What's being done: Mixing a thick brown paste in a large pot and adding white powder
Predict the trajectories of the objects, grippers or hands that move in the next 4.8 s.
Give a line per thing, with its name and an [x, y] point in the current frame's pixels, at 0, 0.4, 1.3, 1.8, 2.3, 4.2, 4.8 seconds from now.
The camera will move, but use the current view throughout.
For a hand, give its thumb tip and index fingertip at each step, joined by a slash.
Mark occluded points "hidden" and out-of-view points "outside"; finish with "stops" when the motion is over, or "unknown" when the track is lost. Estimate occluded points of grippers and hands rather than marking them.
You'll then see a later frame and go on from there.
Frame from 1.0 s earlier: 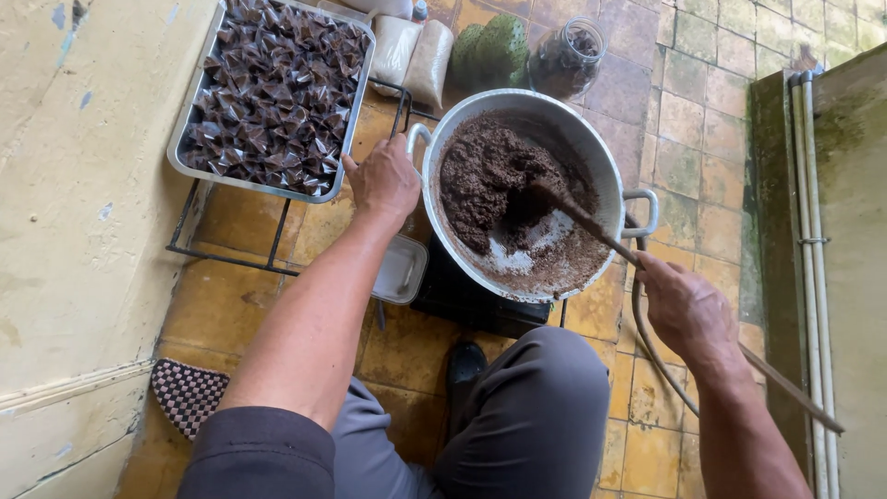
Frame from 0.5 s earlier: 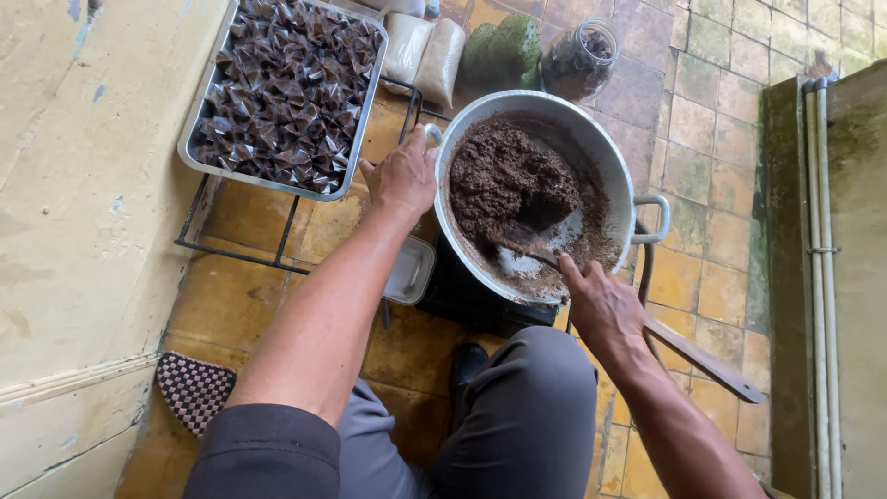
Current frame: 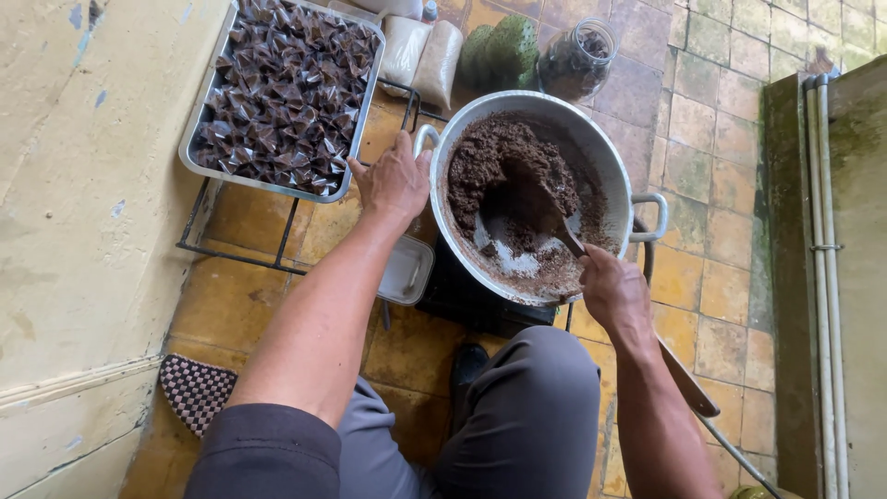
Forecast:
long wooden spatula: [607, 283] [631, 305] [590, 286] [621, 246] [662, 291] [653, 277] [679, 300]
left hand: [425, 151]/[408, 142] [416, 162]/[412, 156] [416, 162]/[406, 146] [415, 170]/[413, 168] [414, 172]/[412, 165] [341, 207]/[330, 209] [415, 236]/[386, 206]
right hand: [584, 263]/[579, 251] [609, 285]/[603, 266] [572, 257]/[570, 243] [583, 222]/[581, 219] [621, 273]/[600, 256] [639, 275]/[634, 284] [617, 265]/[609, 254]

